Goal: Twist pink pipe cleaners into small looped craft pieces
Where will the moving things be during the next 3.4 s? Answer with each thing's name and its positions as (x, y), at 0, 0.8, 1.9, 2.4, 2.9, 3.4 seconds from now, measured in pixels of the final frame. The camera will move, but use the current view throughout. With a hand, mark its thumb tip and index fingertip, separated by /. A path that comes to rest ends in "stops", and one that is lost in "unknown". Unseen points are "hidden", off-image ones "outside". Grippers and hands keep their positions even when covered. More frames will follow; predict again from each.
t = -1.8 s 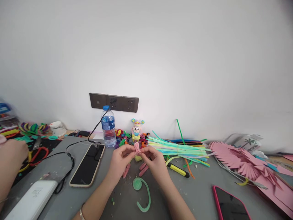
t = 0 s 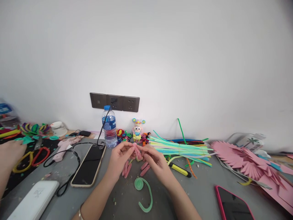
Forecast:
right hand: (144, 153)/(136, 147) (144, 151)/(137, 149) (149, 152)/(137, 149) (160, 141)/(148, 145) (159, 142)/(161, 149) (180, 138)/(177, 141)

